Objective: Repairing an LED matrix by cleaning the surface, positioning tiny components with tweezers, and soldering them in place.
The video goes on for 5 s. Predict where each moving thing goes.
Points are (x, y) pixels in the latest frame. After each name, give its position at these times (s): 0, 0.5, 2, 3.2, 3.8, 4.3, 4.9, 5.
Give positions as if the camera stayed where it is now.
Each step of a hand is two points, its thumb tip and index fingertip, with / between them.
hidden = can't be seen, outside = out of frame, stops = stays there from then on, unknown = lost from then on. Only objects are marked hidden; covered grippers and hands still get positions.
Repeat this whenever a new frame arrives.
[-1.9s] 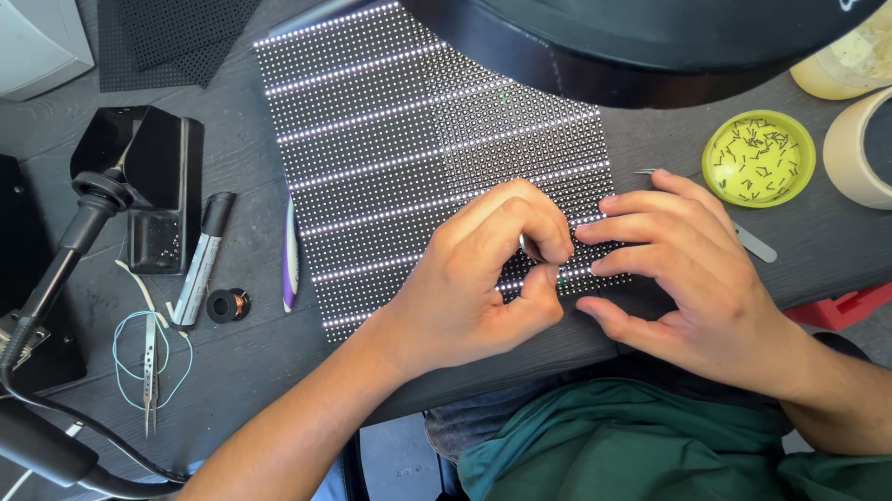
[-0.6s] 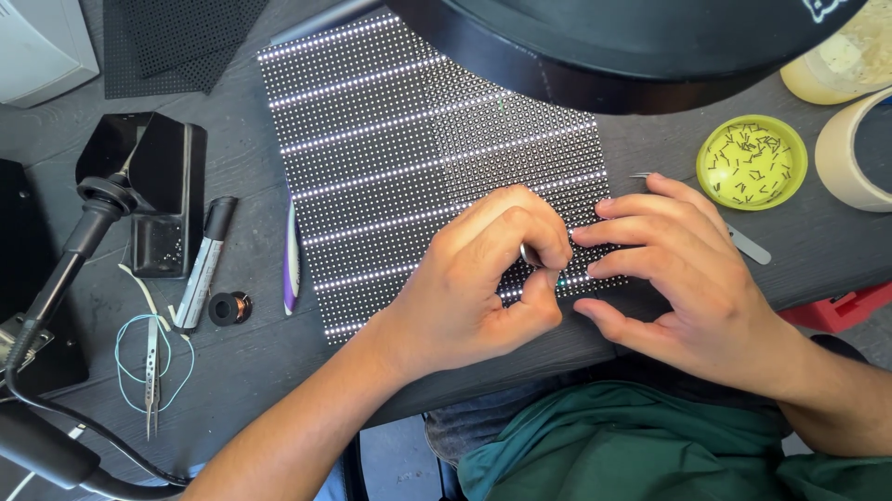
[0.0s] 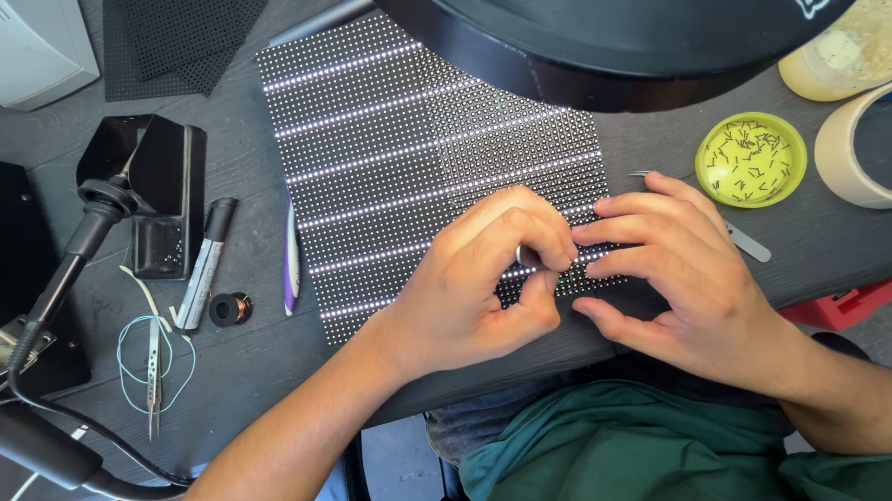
black tweezers: (530, 256) (534, 249) (524, 241) (531, 243) (517, 234) (525, 244) stops
left hand: (541, 266)/(556, 263) (542, 264)/(566, 252) (532, 261)/(555, 250) (542, 262)/(558, 250) (528, 249)/(544, 237) (537, 261)/(556, 247) (544, 262)/(563, 248) (541, 263)/(564, 250)
right hand: (575, 301)/(590, 268) (577, 298)/(596, 272) (577, 303)/(596, 276) (560, 327)/(557, 281) (565, 334)/(556, 285) (588, 309)/(596, 266) (584, 306)/(594, 273) (583, 307)/(594, 273)

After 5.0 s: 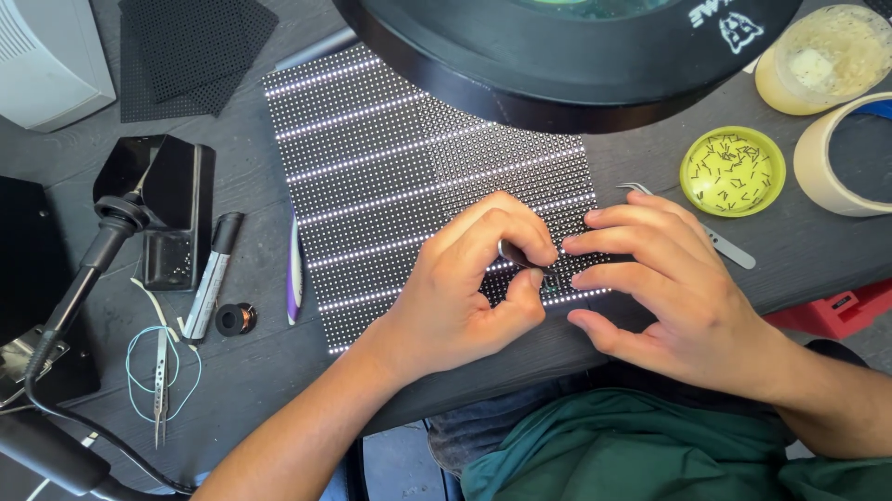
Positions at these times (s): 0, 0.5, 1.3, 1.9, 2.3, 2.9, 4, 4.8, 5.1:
black tweezers: (516, 255) (522, 259) (521, 252) (524, 257) (519, 253) (520, 255) (495, 237) (514, 257) (516, 259)
left hand: (527, 269)/(546, 256) (533, 270)/(550, 257) (532, 267)/(550, 255) (532, 272)/(555, 257) (529, 271)/(552, 255) (528, 270)/(551, 254) (519, 253)/(526, 242) (522, 272)/(539, 265) (524, 274)/(541, 268)

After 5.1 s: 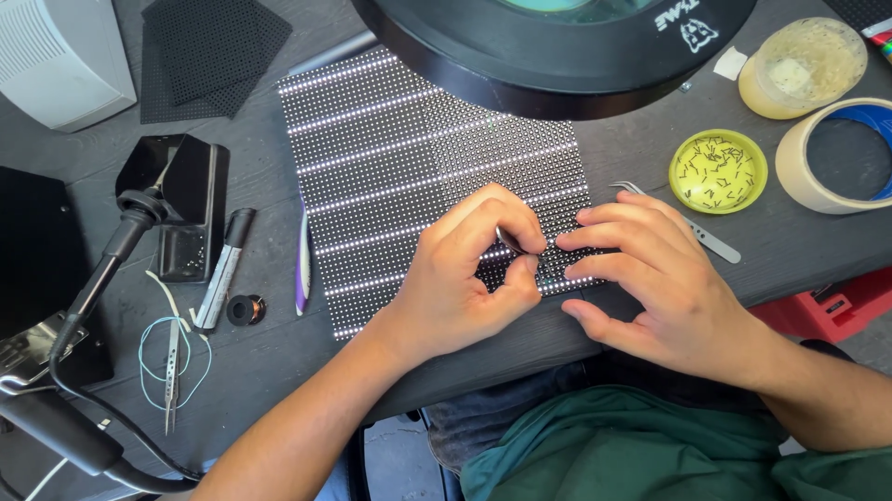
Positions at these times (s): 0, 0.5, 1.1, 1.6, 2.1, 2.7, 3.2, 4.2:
black tweezers: (511, 242) (504, 234) (457, 182) (457, 167) (461, 180) (442, 172) stops
blue solder spool: hidden hidden (672, 49) (672, 49) (640, 64) (597, 397) (698, 365) (676, 299)
soldering iron: (117, 250) (117, 250) (117, 250) (117, 250) (117, 250) (117, 250) (117, 250) (413, 356)
left hand: (519, 257)/(534, 249) (521, 252)/(532, 248) (497, 196)/(489, 188) (467, 194)/(451, 194) (458, 202)/(440, 197) (539, 451)/(538, 396) (133, 400)/(183, 405) (356, 480)/(343, 440)
right hand: (567, 304)/(571, 272) (568, 306)/(575, 276) (596, 334)/(627, 322) (630, 359)/(670, 337) (625, 77)/(635, 5) (590, 379)/(571, 345) (683, 363)/(698, 304) (647, 294)/(663, 266)

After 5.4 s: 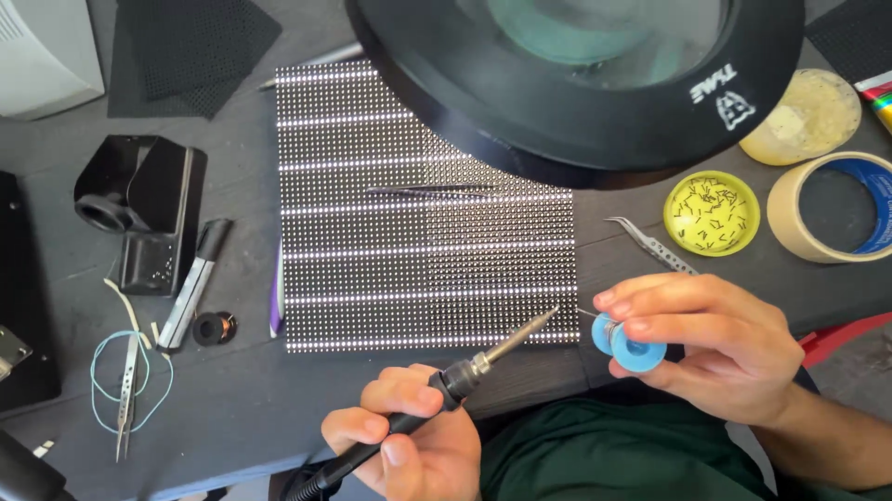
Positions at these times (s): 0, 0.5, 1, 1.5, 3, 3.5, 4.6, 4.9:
blue solder spool: (629, 341) (638, 340) (646, 345) (646, 346) (643, 347) (641, 348) (680, 200) (629, 153)
soldering iron: (439, 394) (441, 398) (436, 398) (441, 399) (442, 398) (444, 399) (416, 363) (417, 359)
left hand: (391, 441)/(381, 429) (390, 430)/(389, 415) (393, 429)/(392, 410) (394, 430)/(396, 411) (398, 431)/(397, 415) (398, 432)/(398, 416) (362, 463)/(353, 434) (367, 475)/(350, 457)
right hand: (616, 368)/(633, 328) (631, 366)/(644, 328) (636, 377)/(648, 336) (636, 380)/(648, 337) (634, 379)/(647, 336) (633, 380)/(645, 338) (682, 230)/(678, 180) (625, 183)/(628, 157)

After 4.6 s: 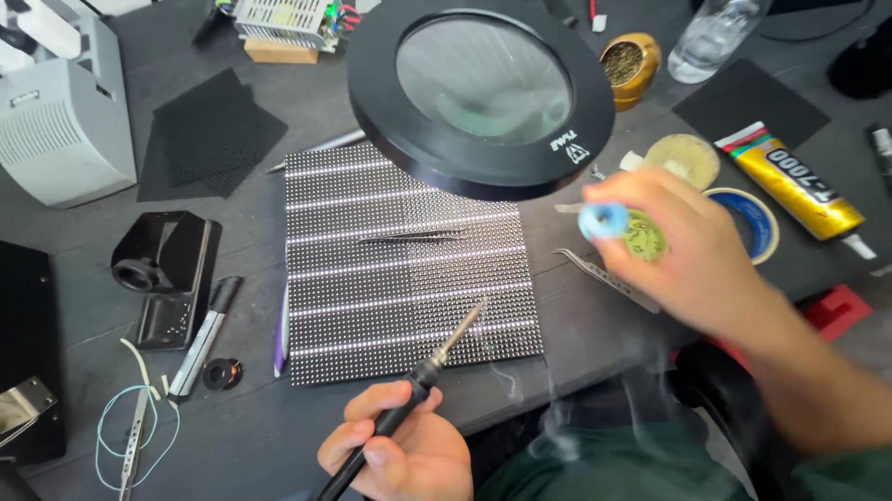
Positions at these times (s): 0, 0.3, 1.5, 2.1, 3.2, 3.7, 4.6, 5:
blue solder spool: (602, 221) (565, 193) (573, 207) stops
soldering iron: (411, 391) (401, 407) (379, 451) (401, 437) (452, 414) (459, 410) stops
curved silver tweezers: (608, 278) (608, 278) (630, 282) (603, 300) (624, 351) (589, 341) (586, 351) (585, 351)
left hand: (372, 444)/(362, 425) (376, 454)/(361, 443) (358, 482)/(340, 462) outside/(355, 499) (435, 421)/(466, 446) (449, 418)/(471, 437) (452, 413)/(468, 432) (452, 421)/(462, 442)
right hand: (602, 238)/(590, 201) (561, 212)/(560, 194) (624, 314)/(619, 295) (600, 307)/(592, 301) (564, 344)/(544, 329) (534, 335)/(521, 326) (527, 341)/(514, 331) (524, 341)/(512, 332)

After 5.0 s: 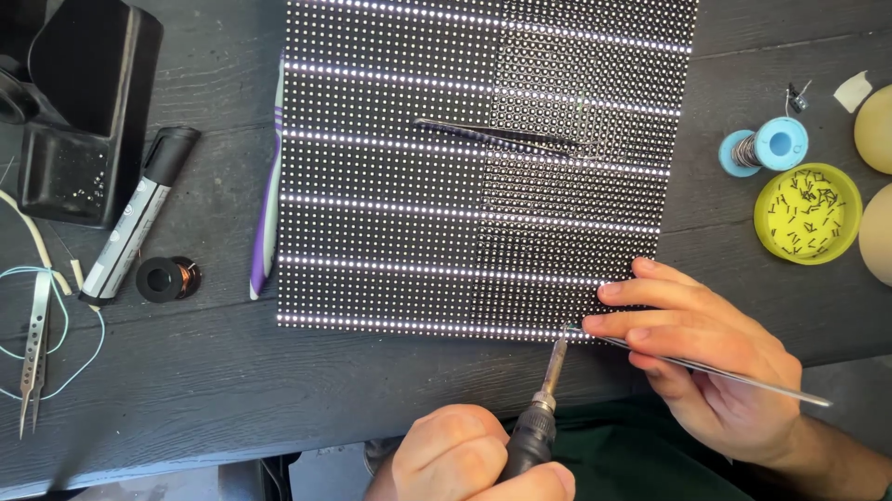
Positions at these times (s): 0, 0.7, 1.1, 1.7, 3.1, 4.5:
left hand: (521, 460)/outside (500, 441)/(513, 499) (499, 438)/outside (500, 438)/(507, 500) (493, 428)/outside (492, 440)/outside

